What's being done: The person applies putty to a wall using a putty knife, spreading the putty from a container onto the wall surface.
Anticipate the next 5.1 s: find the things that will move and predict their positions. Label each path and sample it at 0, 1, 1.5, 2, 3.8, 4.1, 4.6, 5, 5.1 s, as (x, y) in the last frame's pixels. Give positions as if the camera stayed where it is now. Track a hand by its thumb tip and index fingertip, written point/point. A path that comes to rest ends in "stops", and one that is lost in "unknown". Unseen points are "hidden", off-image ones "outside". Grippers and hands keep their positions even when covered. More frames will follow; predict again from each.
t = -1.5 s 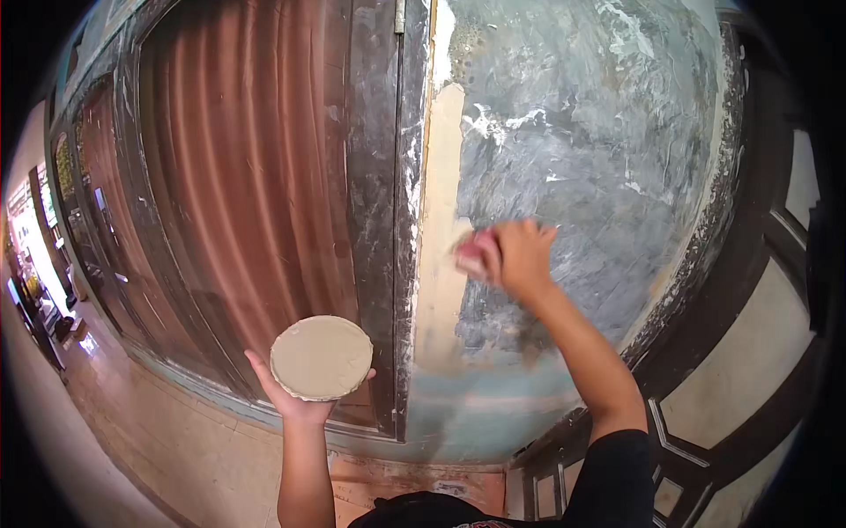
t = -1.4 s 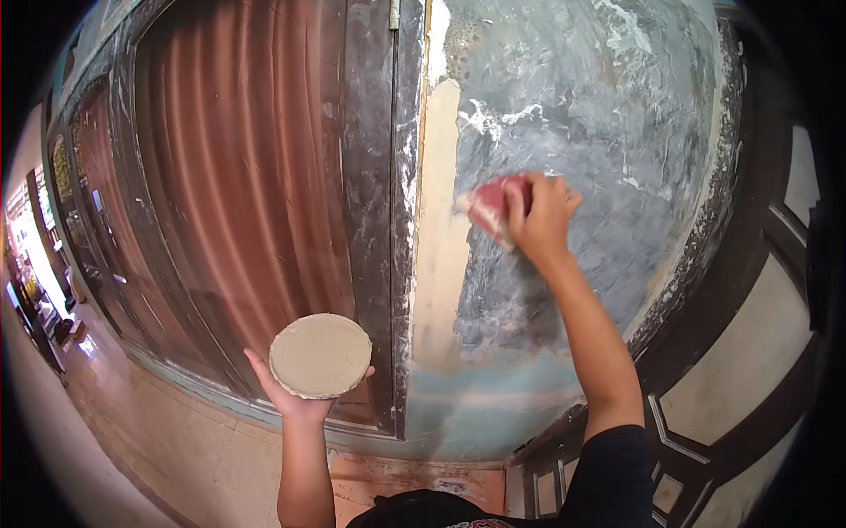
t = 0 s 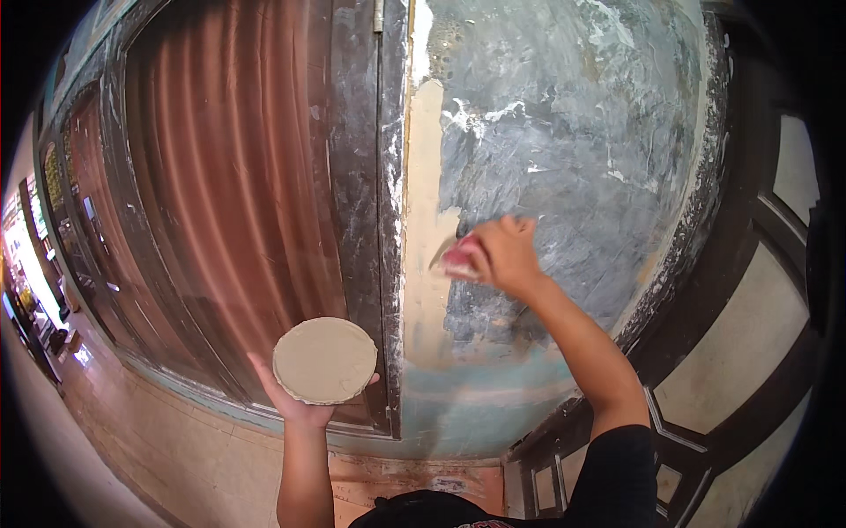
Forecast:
round container of beige putty: (325, 360) (404, 425) (447, 434) (424, 391) (405, 377) (412, 379) (419, 373) (421, 350) (419, 350)
red plastic putty knife: (463, 259) (455, 368) (472, 384) (488, 349) (474, 344) (473, 345) (483, 329) (488, 211) (481, 196)
left hand: (249, 354)/(311, 323) (322, 421)/(390, 386) (373, 434)/(432, 403) (348, 386)/(412, 356) (318, 354)/(402, 331) (327, 352)/(410, 335) (337, 349)/(417, 327) (333, 332)/(422, 305) (330, 332)/(416, 305)
right hand: (467, 249)/(471, 236) (444, 347)/(440, 349) (470, 360)/(472, 360) (506, 353)/(497, 346) (498, 366)/(480, 357) (497, 369)/(477, 356) (507, 350)/(494, 337) (507, 203)/(504, 187) (498, 183)/(498, 166)

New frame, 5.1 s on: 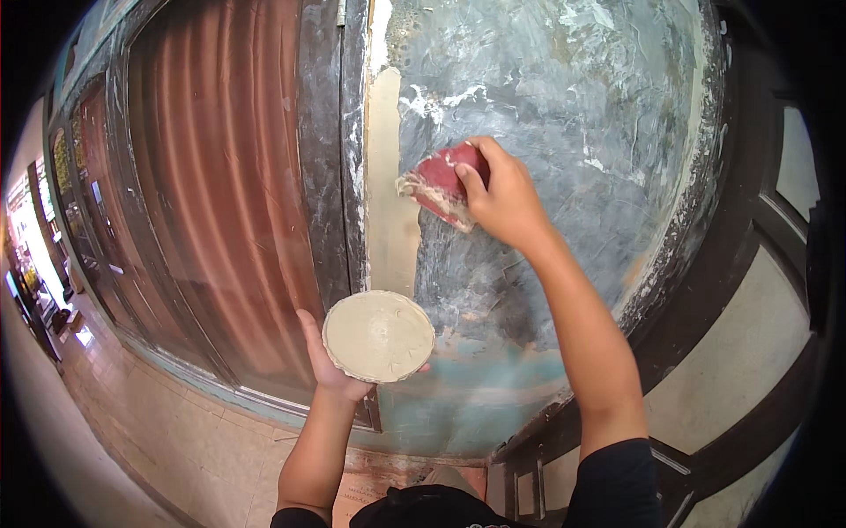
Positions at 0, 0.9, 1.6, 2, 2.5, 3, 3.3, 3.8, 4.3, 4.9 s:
round container of beige putty: (378, 337) (343, 327) (343, 331) (336, 337) (336, 338) (327, 342) (321, 344) (323, 344) (327, 344) (331, 341)
red plastic putty knife: (444, 183) (421, 163) (424, 171) (423, 174) (432, 139) (439, 141) (418, 227) (431, 232) (433, 257) (405, 225)
left hand: (293, 312)/(378, 291) (264, 309)/(329, 287) (263, 314)/(326, 292) (258, 319)/(322, 296) (255, 322)/(319, 298) (247, 328)/(313, 305) (243, 330)/(306, 305) (245, 331)/(304, 307) (248, 331)/(311, 308) (251, 325)/(318, 299)
right hand: (461, 171)/(463, 154) (424, 149)/(437, 136) (424, 161)/(437, 146) (426, 162)/(436, 141) (430, 139)/(444, 118) (438, 136)/(456, 118) (419, 206)/(429, 194) (435, 215)/(443, 197) (434, 239)/(443, 225) (443, 215)/(425, 197)

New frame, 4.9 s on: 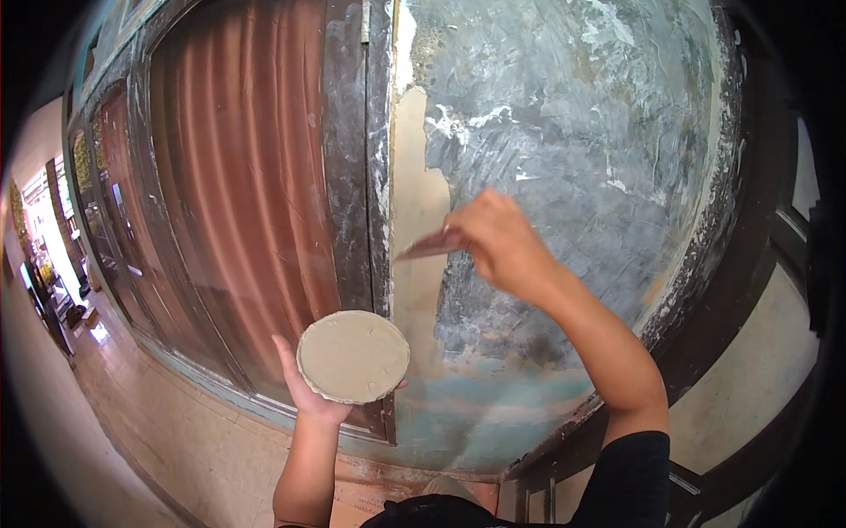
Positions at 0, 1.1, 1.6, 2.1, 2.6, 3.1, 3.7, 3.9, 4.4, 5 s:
round container of beige putty: (353, 356) (373, 358) (401, 339) (377, 331) (360, 333) (349, 332) (334, 343) (337, 345) (326, 355) (318, 367)
red plastic putty knife: (431, 244) (453, 338) (465, 228) (463, 143) (455, 143) (469, 115) (451, 167) (481, 108) (487, 110) (449, 182)
left hand: (273, 337)/(342, 315) (302, 327)/(368, 315) (321, 305)/(401, 290) (300, 306)/(371, 285) (284, 313)/(351, 293) (273, 315)/(339, 290) (258, 331)/(318, 308) (259, 331)/(320, 306) (250, 340)/(315, 312) (238, 357)/(305, 325)
right hand: (469, 235)/(452, 217) (485, 372)/(463, 354) (501, 224)/(479, 200) (473, 116)/(473, 101) (457, 119)/(467, 106) (464, 100)/(478, 88) (459, 134)/(467, 117) (479, 93)/(489, 78) (491, 90)/(505, 77) (450, 157)/(462, 140)

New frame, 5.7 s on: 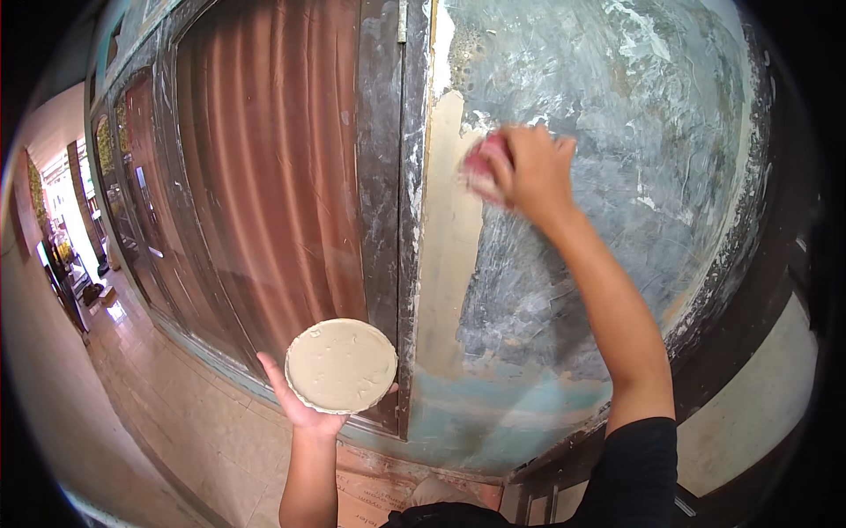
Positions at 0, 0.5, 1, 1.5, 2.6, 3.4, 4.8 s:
round container of beige putty: (341, 366) (374, 374) (400, 396) (406, 393) (463, 396) (441, 361) (395, 288)
red plastic putty knife: (488, 168) (441, 323) (458, 369) (485, 371) (539, 385) (523, 345) (500, 106)
left hand: (258, 355)/(327, 325) (289, 356)/(363, 330) (318, 370)/(388, 352) (331, 373)/(404, 356) (388, 368)/(465, 354) (355, 326)/(447, 315) (312, 262)/(393, 240)
right hand: (487, 154)/(501, 134) (435, 289)/(439, 284) (453, 342)/(449, 345) (501, 374)/(495, 366) (556, 409)/(546, 402) (544, 362)/(541, 349) (499, 79)/(516, 70)

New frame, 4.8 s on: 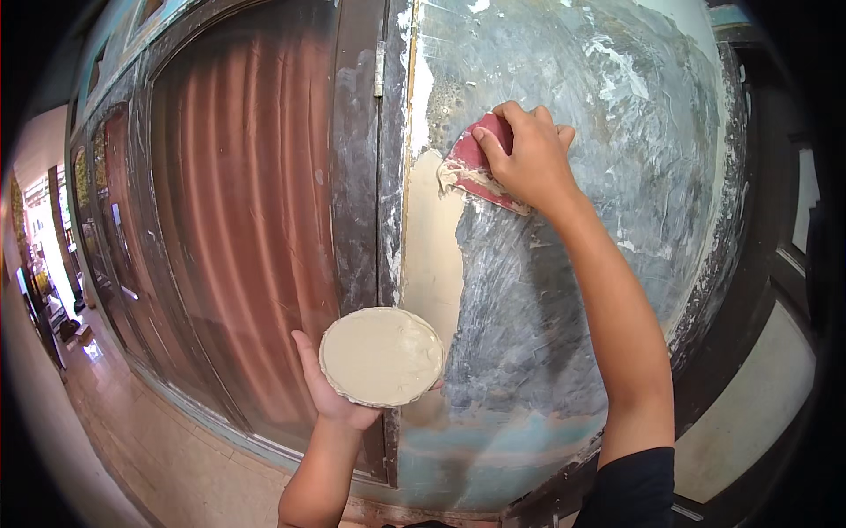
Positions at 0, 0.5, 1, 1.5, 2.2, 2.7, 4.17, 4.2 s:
round container of beige putty: (381, 356) (363, 362) (335, 369) (321, 373) (299, 376) (313, 376) (321, 380) (319, 380)
red plastic putty knife: (480, 162) (483, 153) (473, 170) (485, 142) (480, 170) (496, 150) (486, 164) (486, 159)
left hand: (294, 331)/(376, 308) (277, 342)/(355, 316) (249, 357)/(328, 324) (236, 362)/(309, 328) (213, 369)/(284, 334) (225, 367)/(296, 332) (235, 369)/(305, 338) (234, 370)/(305, 338)
right hand: (479, 135)/(495, 122) (482, 128)/(496, 112) (470, 144)/(484, 127) (481, 124)/(498, 110) (477, 152)/(491, 135) (494, 140)/(509, 123) (474, 164)/(490, 153) (479, 152)/(496, 141)

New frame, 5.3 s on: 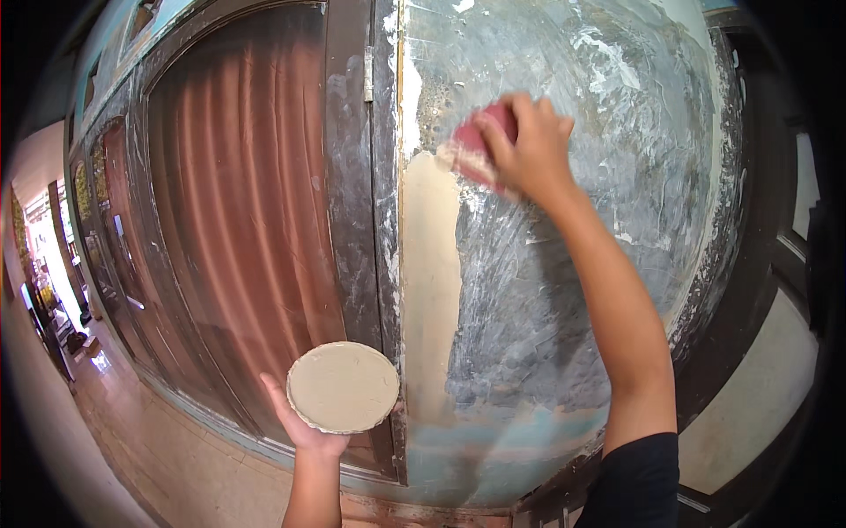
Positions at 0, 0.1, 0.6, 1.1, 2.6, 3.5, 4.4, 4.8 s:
round container of beige putty: (342, 387) (335, 391) (326, 395) (348, 386) (410, 374) (383, 376) (336, 368) (333, 368)
red plastic putty knife: (480, 148) (459, 220) (465, 199) (497, 109) (490, 346) (460, 126) (464, 91) (467, 84)
left hand: (262, 378)/(323, 354) (257, 382)/(319, 356) (244, 385)/(312, 356) (264, 372)/(334, 345) (313, 351)/(399, 328) (300, 360)/(371, 334) (257, 359)/(327, 332) (255, 357)/(321, 331)
right hand: (479, 131)/(495, 116) (464, 192)/(476, 173) (464, 178)/(478, 158) (511, 84)/(522, 79) (530, 369)/(509, 354) (465, 101)/(474, 88) (450, 77)/(473, 65) (455, 67)/(478, 58)

